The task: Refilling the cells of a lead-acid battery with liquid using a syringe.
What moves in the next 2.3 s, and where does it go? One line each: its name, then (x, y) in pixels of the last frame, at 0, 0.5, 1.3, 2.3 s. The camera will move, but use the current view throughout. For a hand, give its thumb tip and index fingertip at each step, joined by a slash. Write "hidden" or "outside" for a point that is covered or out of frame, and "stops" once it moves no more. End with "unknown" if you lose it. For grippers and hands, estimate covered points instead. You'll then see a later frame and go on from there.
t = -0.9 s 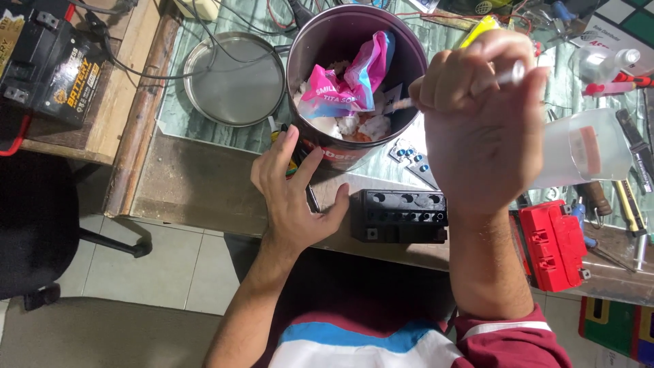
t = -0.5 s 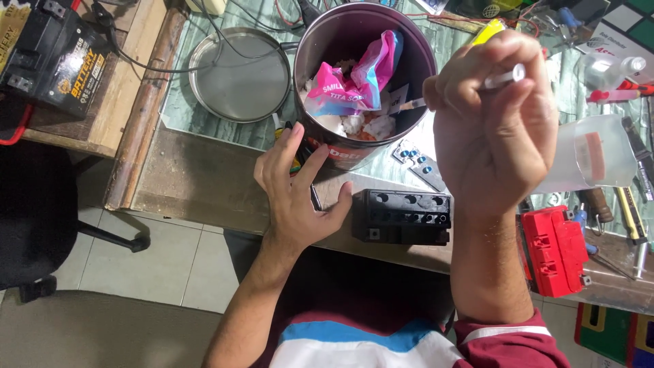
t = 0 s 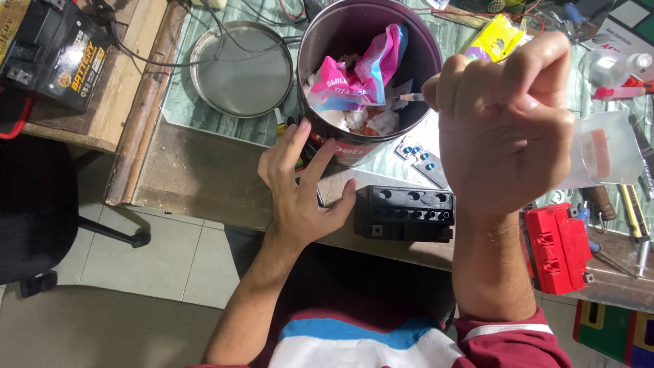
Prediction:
small plastic syringe: (465, 93) (491, 88) (482, 100) (490, 100)
right hand: (521, 102)/(508, 95) (572, 87)/(508, 91) (548, 105)/(516, 96) (556, 92)/(521, 89)

